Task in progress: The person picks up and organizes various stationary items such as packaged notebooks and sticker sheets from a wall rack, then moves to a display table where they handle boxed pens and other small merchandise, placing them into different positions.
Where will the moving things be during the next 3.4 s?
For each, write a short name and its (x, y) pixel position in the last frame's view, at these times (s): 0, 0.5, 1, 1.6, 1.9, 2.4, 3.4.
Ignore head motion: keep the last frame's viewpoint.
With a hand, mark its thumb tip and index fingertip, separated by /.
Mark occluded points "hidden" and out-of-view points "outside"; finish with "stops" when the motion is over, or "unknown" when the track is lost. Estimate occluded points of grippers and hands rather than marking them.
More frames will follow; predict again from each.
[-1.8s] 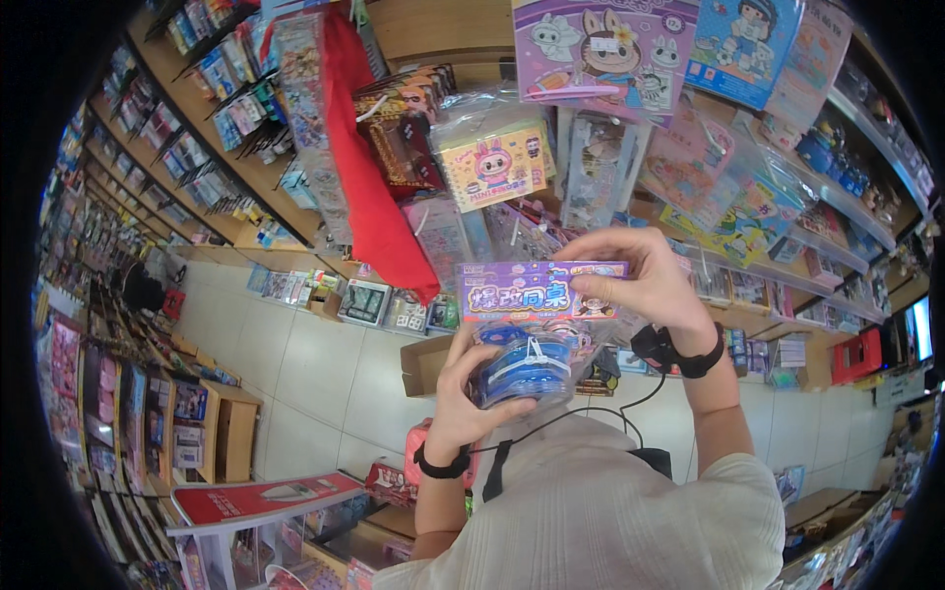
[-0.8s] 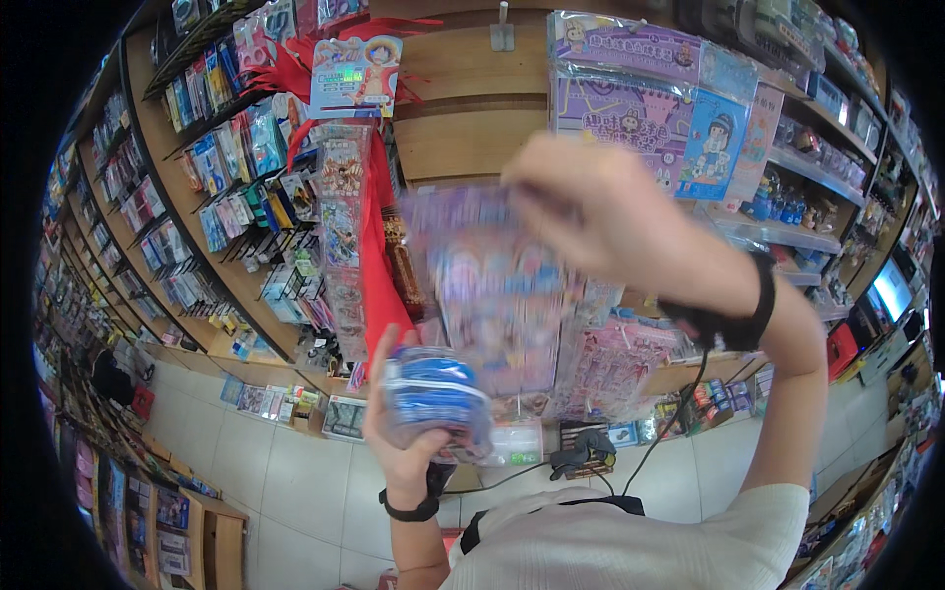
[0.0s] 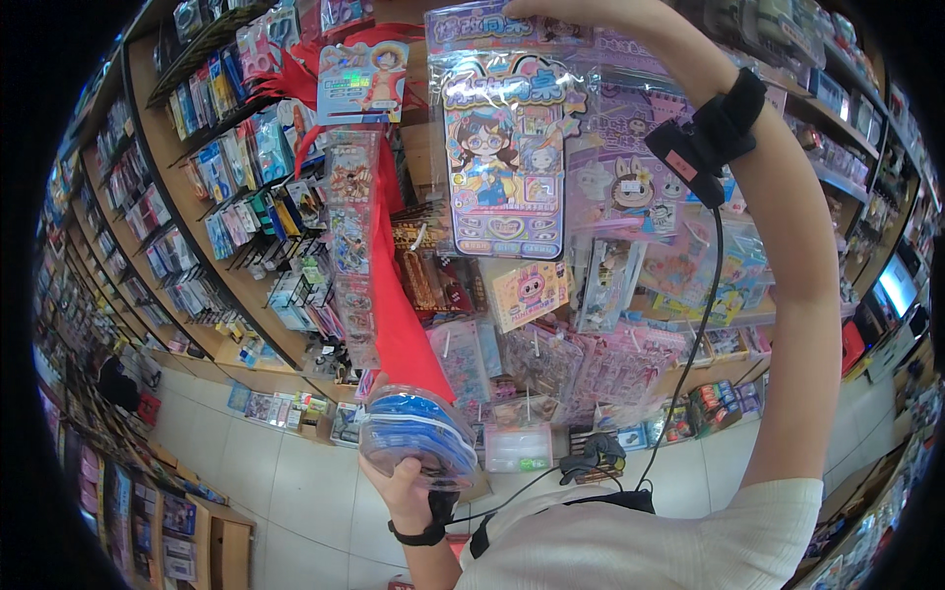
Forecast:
purple cartoon girl sticker packs: (506, 136) (506, 127) (510, 110) (505, 116) (499, 118) (494, 128) (473, 135)
blue oval items in clear packaging: (418, 435) (415, 450) (417, 445) (402, 440) (408, 440) (403, 450) (390, 466)
left hand: (414, 460)/(379, 396) (411, 476)/(374, 417) (410, 468)/(381, 422) (400, 462)/(372, 412) (407, 460)/(377, 407) (406, 471)/(378, 421) (395, 484)/(365, 426)
right hand: (525, 10)/(522, 7) (514, 9)/(507, 5) (523, 7)/outside (493, 9)/(501, 12) (493, 9)/(500, 12) (493, 22)/(497, 22) (443, 55)/(455, 53)

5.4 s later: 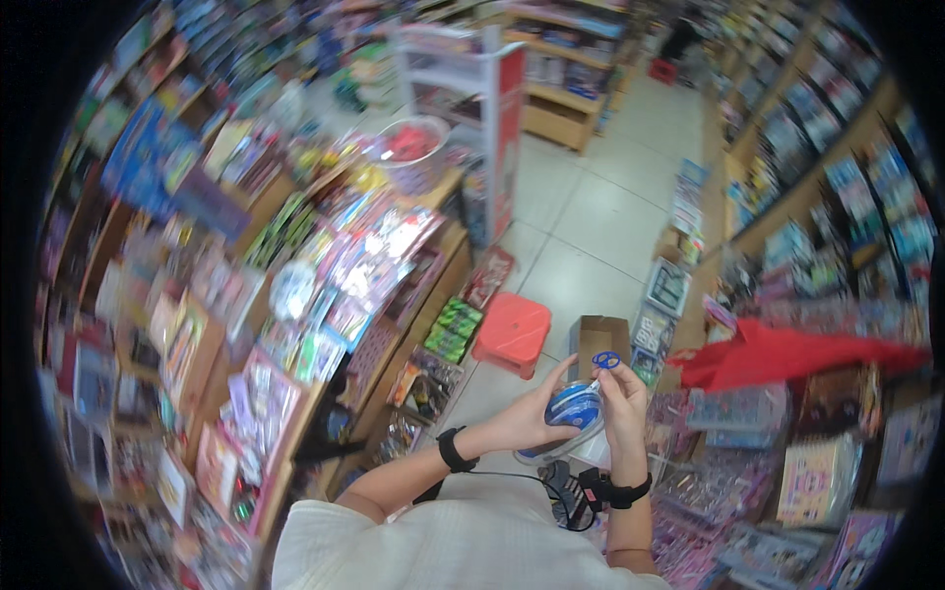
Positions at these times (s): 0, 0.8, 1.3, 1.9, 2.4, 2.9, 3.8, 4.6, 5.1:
blue oval items in clear packaging: (570, 412) (283, 477) (281, 391) (265, 333) stops
blue bunny mini spiral notebook: hidden (250, 339) (250, 339) (250, 339) (250, 339) (251, 327) (282, 396) (476, 490) (527, 457)
left hand: (578, 433)/(576, 356) (291, 472)/(277, 455) (251, 468)/(249, 460) (253, 471)/(257, 464) (275, 402)/(277, 391) (240, 338)/(233, 337) (248, 443)/(241, 416) (456, 475)/(467, 473) (457, 482)/(476, 467)
right hand: (606, 369)/(601, 363) (308, 476)/(310, 457) (290, 391)/(303, 384) (300, 355)/(300, 351) (434, 415)/(429, 413) (445, 464)/(443, 463) (278, 390)/(271, 389) (494, 519)/(517, 491) (515, 523)/(543, 514)

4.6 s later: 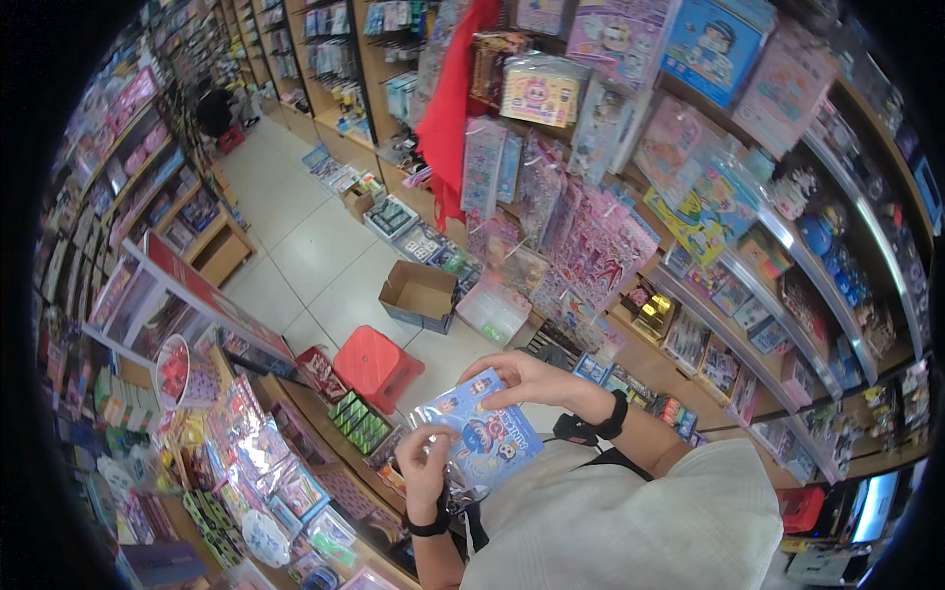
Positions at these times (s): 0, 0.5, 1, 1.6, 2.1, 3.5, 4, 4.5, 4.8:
blue bunny mini spiral notebook: (481, 432) (441, 373) (435, 305) (513, 163) (531, 100) (552, 99) (580, 89) stops
left hand: (440, 439)/(440, 429) (440, 436)/(430, 417) (402, 338)/(399, 322) (480, 147)/(482, 142) (495, 82)/(501, 80) (516, 72)/(525, 50) (475, 122)/(482, 109) (483, 167)/(495, 155) (526, 186)/(538, 183)
right hand: (484, 406)/(460, 382) (480, 382)/(480, 357) (467, 296)/(453, 269) (525, 105)/(528, 102) (538, 44)/(543, 45) (525, 76)/(536, 57) (494, 130)/(491, 116) (500, 152)/(503, 141) (553, 202)/(560, 195)

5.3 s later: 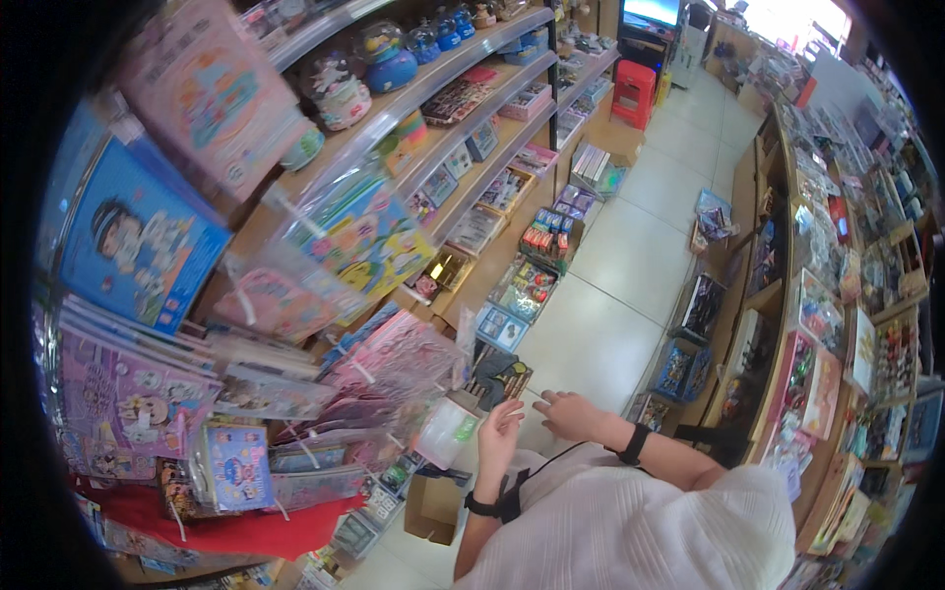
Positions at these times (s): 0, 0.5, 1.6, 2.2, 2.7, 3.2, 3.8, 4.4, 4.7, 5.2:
left hand: (513, 418)/(513, 400) (662, 263)/(660, 241) (904, 216)/(927, 254) (783, 469)/(778, 478) (814, 512)/(805, 519) (765, 581)/(760, 583) outside outside/(718, 584) outside/(712, 588) outside
right hand: (548, 426)/(538, 409) (680, 332)/(681, 317) (757, 372)/(759, 380) (690, 477)/(686, 487) (722, 512)/(718, 520) outside outside outside outside outside

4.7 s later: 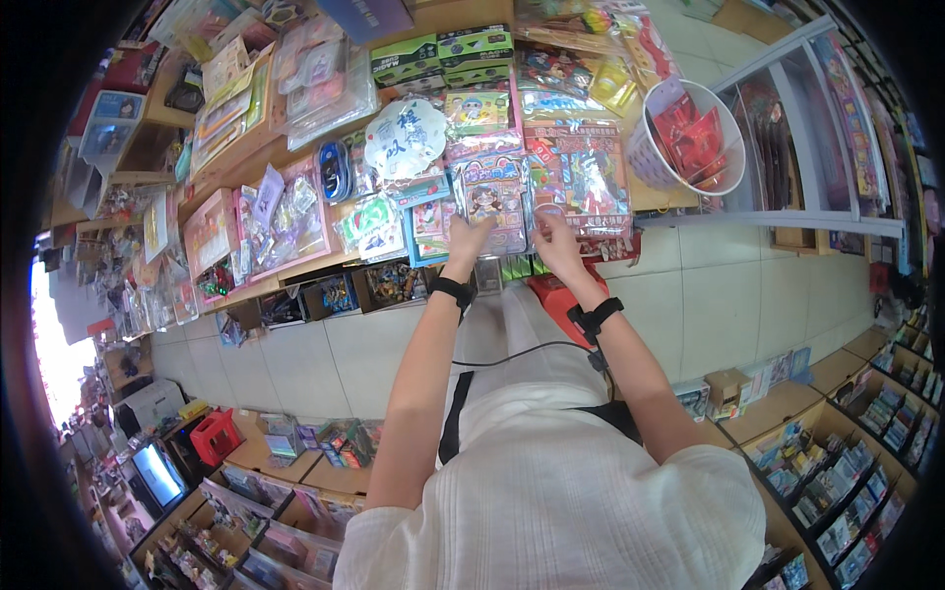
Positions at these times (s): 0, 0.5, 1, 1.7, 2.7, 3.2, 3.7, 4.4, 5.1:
stack of purple cartoon girl sticker packs: (492, 204) (482, 200) (524, 185) (459, 216) (488, 196) (485, 196) (482, 230) stops
stack of large red-orange activity packs: (580, 177) (580, 177) (580, 177) (580, 177) (580, 177) (580, 177) (572, 167) (591, 163) (473, 207)
left hand: (485, 221)/(467, 216) (487, 216)/(478, 213) (506, 232)/(483, 215) (458, 240)/(425, 224) (484, 215)/(452, 204) (463, 225)/(437, 210) (465, 259)/(452, 243) (459, 281)/(452, 263) (428, 275)/(404, 257)
right hand: (532, 233)/(536, 215) (524, 226)/(529, 214) (530, 226)/(533, 212) (493, 229)/(493, 199) (522, 230)/(530, 197) (595, 198)/(609, 186) (607, 191)/(616, 183) (639, 194)/(642, 186) (539, 245)/(543, 222)

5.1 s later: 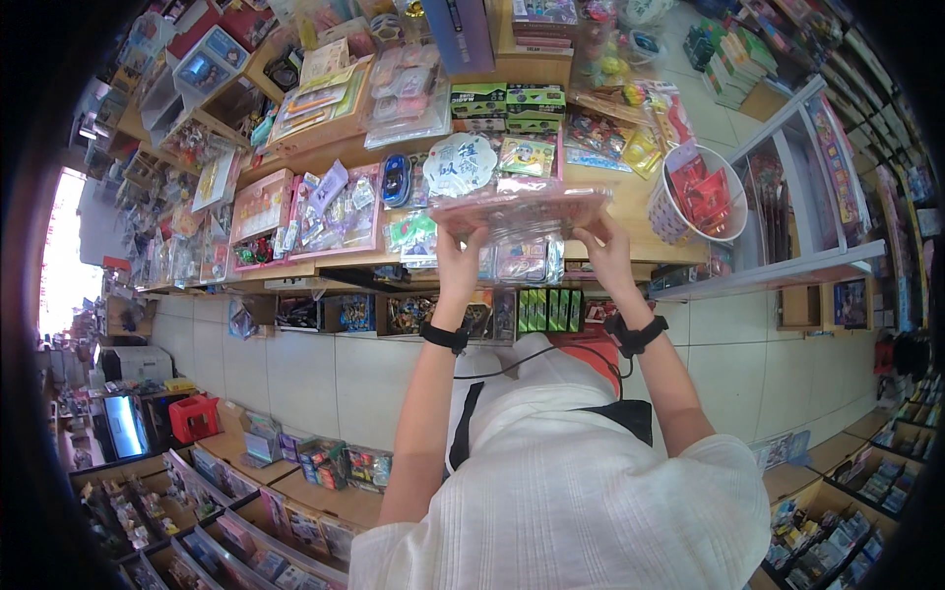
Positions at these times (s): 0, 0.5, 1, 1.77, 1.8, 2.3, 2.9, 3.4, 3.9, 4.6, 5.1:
stack of purple cartoon girl sticker packs: (523, 251) (523, 251) (523, 251) (523, 251) (523, 251) (523, 251) (523, 251) (523, 251) (525, 229) (523, 228) (525, 256)
stack of large red-orange activity packs: (524, 206) (512, 216) (524, 257) (605, 273) (607, 265) (611, 209) (604, 203) (603, 211) (602, 209) (592, 214) (592, 214)
left hand: (485, 232)/(469, 213) (482, 231)/(454, 208) (476, 270)/(478, 254) (531, 243)/(537, 227) (533, 241)/(539, 225) (540, 220)/(537, 215) (500, 270)/(500, 271) (498, 271)/(495, 272) (503, 267)/(492, 257) (500, 272)/(493, 259) (465, 299)/(464, 292)
right hand: (575, 230)/(580, 215) (567, 222)/(571, 200) (570, 250)/(565, 229) (615, 252)/(604, 235) (619, 249)/(607, 233) (662, 249)/(655, 241) (638, 232)/(636, 230) (624, 250)/(619, 252) (613, 247)/(604, 253) (550, 256)/(559, 255) (463, 206)/(451, 168)

